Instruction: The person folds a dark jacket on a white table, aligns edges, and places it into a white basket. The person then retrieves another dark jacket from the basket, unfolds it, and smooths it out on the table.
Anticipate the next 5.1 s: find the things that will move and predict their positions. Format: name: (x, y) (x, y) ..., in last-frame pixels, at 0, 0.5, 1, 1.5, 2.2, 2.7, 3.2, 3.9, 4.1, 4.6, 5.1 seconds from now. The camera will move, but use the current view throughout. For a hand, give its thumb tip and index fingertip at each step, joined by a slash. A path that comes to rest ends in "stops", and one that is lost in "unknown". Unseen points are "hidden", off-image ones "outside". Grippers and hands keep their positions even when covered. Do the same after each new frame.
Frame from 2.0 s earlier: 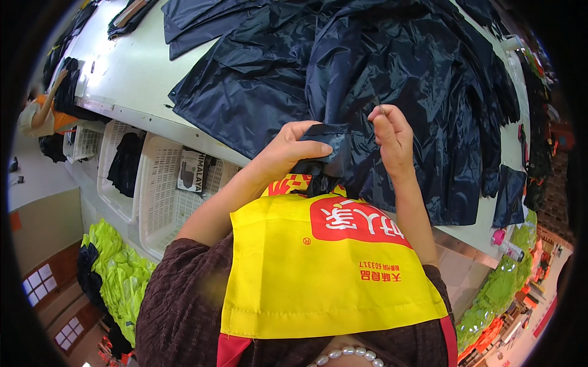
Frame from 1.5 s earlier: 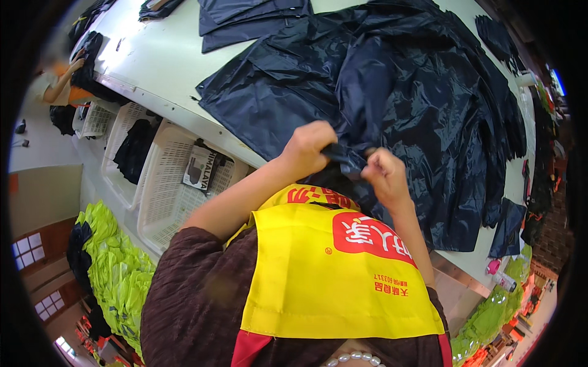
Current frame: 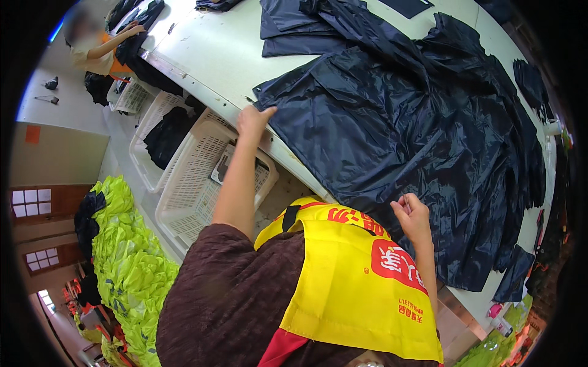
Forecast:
dark navy rain jacket: (404, 147) (436, 129) (438, 145) (437, 158) (442, 156) (441, 153) (435, 138) (434, 143) (438, 143) (436, 148) (436, 148)
pink thread snips: (405, 204) (398, 137) hidden hidden hidden (500, 271) (477, 241) (478, 233) (474, 229) (477, 234) (489, 230)
left hand: (275, 111)/(257, 117) (352, 137)/(359, 118) (351, 133)/(357, 126) (295, 89)/(286, 73) (349, 145)/(357, 140) (396, 151)/(407, 141) (421, 185)/(429, 178) (426, 190)/(424, 185) (436, 217)/(439, 206) (434, 205)/(432, 214) (431, 208)/(432, 217)
right hand: (394, 203)/(402, 207) (373, 142)/(383, 126) (452, 163)/(446, 164) (459, 270)/(465, 266) (474, 272)/(472, 266) (491, 260)/(490, 260) (447, 229)/(455, 217) (456, 226)/(450, 222) (452, 225)/(445, 217) (450, 225)/(456, 215) (464, 218)/(459, 218)

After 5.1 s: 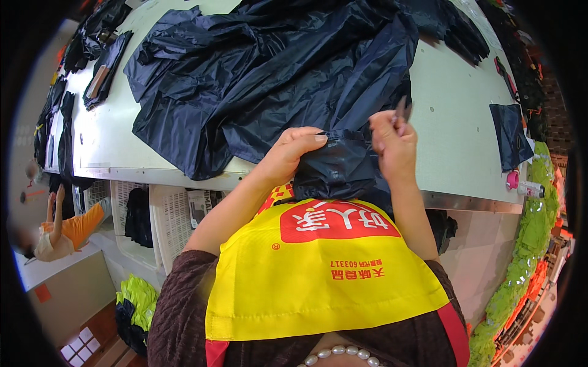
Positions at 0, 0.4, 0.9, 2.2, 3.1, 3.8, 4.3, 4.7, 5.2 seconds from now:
dark navy rain jacket: (280, 83) (285, 81) (335, 78) (324, 97) (271, 77) (144, 188) (161, 280) (196, 71) (304, 72)
pink thread snips: (401, 114) hidden hidden hidden (461, 165) stops
left hand: (322, 139)/(332, 146) (305, 124)/(312, 126) (291, 116)/(280, 112) (156, 61)/(163, 52) (355, 103)/(372, 60) (98, 298)/(82, 294) (103, 329)/(100, 328) (31, 179)/(30, 178) (250, 123)/(233, 103)
right hand: (375, 122)/(371, 124) (342, 179)/(346, 160) (306, 154)/(316, 147) (424, 142)/(430, 146) (260, 221)/(235, 192) (193, 120)/(191, 114) (256, 279)/(245, 253) unknown

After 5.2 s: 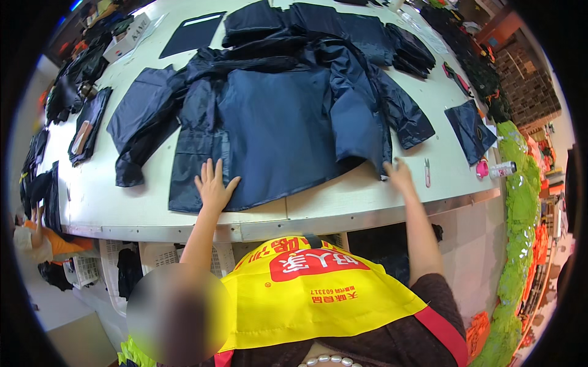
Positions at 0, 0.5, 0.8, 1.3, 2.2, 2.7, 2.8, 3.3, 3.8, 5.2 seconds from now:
dark navy rain jacket: (276, 124) (274, 130) (269, 157) (284, 142) (283, 145) (279, 144) (279, 144) (283, 148) (278, 148) (279, 139)
left hand: (234, 176)/(216, 158) (191, 179)/(180, 175) (183, 182)/(179, 186) (283, 160)/(279, 155) (317, 187)/(318, 180) (319, 169)/(320, 178) (316, 167)/(316, 175) (306, 148)/(307, 161) (333, 159)/(327, 163) (285, 195)/(294, 204)
right hand: (387, 157)/(397, 153) (427, 135)/(421, 136) (400, 110)/(400, 111) (325, 175)/(321, 175) (323, 184)/(319, 170) (322, 184)/(324, 186) (320, 193)/(323, 195) (301, 245)/(292, 239) (331, 182)/(324, 187) (293, 149)/(290, 149)

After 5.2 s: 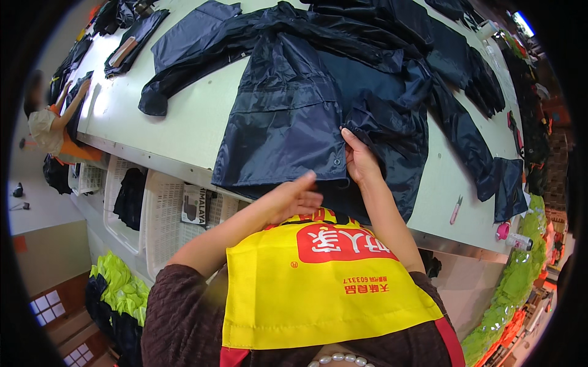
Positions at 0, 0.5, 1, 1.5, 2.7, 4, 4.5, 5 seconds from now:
dark navy rain jacket: (331, 115) (343, 115) (352, 124) (351, 124) (352, 119) (330, 104) (291, 117) (279, 118)
left hand: (316, 175)/(321, 187) (343, 143)/(349, 150) (346, 149)/(349, 151) (346, 150)/(349, 153) (341, 155)/(341, 159) (211, 127)/(211, 123) (204, 121)/(202, 112) (202, 129)/(198, 119)
right hand: (341, 131)/(338, 129) (347, 149)/(341, 147) (358, 164)/(354, 164) (354, 163)/(352, 163) (343, 188)/(346, 178) (472, 184)/(475, 185) (437, 304)/(439, 299) (347, 98)/(350, 84)

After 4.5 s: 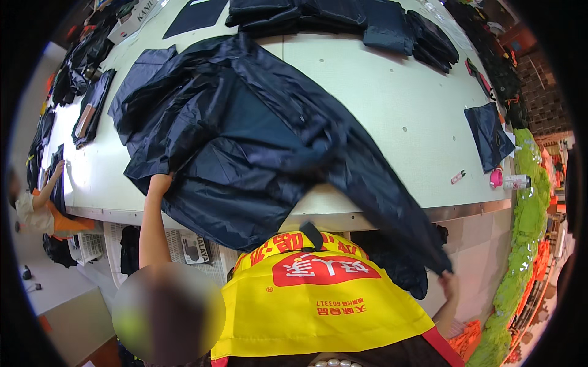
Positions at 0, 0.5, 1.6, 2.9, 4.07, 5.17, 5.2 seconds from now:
dark navy rain jacket: (243, 142) (231, 148) (287, 148) (259, 145) (269, 140) (277, 106) (282, 108)
left hand: (171, 170)/(167, 162) (168, 180)/(163, 171) (172, 167)/(175, 166) (163, 174)/(174, 158) (160, 130)/(157, 139) (255, 116)/(257, 101) (251, 113)/(252, 99)
right hand: (450, 269)/(451, 263) (286, 107)/(286, 92) (416, 118)/(421, 112) (193, 178)/(208, 173) (385, 83)/(389, 72) (326, 79)/(324, 69) (339, 81)/(339, 71)

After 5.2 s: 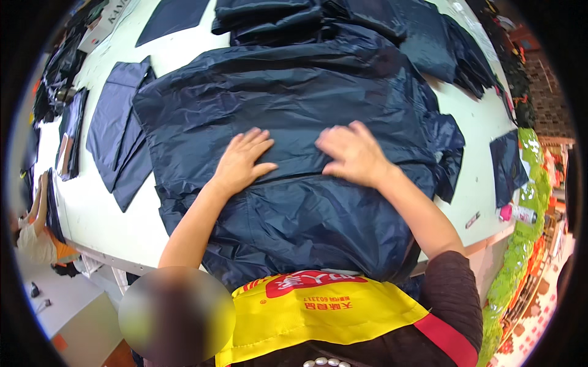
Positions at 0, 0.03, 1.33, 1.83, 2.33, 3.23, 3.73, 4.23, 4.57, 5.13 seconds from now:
dark navy rain jacket: (299, 156) (304, 157) (315, 158) (314, 157) (314, 158) (289, 170) (275, 170) (273, 161) (283, 163) (298, 186)
left hand: (270, 164)/(271, 142) (264, 160)/(264, 138) (364, 151)/(362, 146) (361, 150)/(359, 145) (360, 151)/(357, 147) (242, 164)/(241, 159) (177, 183)/(176, 177) (177, 176)/(173, 175) (179, 173)/(171, 177) (255, 194)/(249, 180)
right hand: (364, 124)/(363, 108) (378, 124)/(379, 109) (425, 160)/(427, 155) (426, 156)/(425, 154) (425, 155)/(426, 153) (281, 160)/(281, 149) (273, 165)/(270, 159) (273, 159)/(274, 154) (272, 162)/(276, 154) (328, 177)/(329, 164)

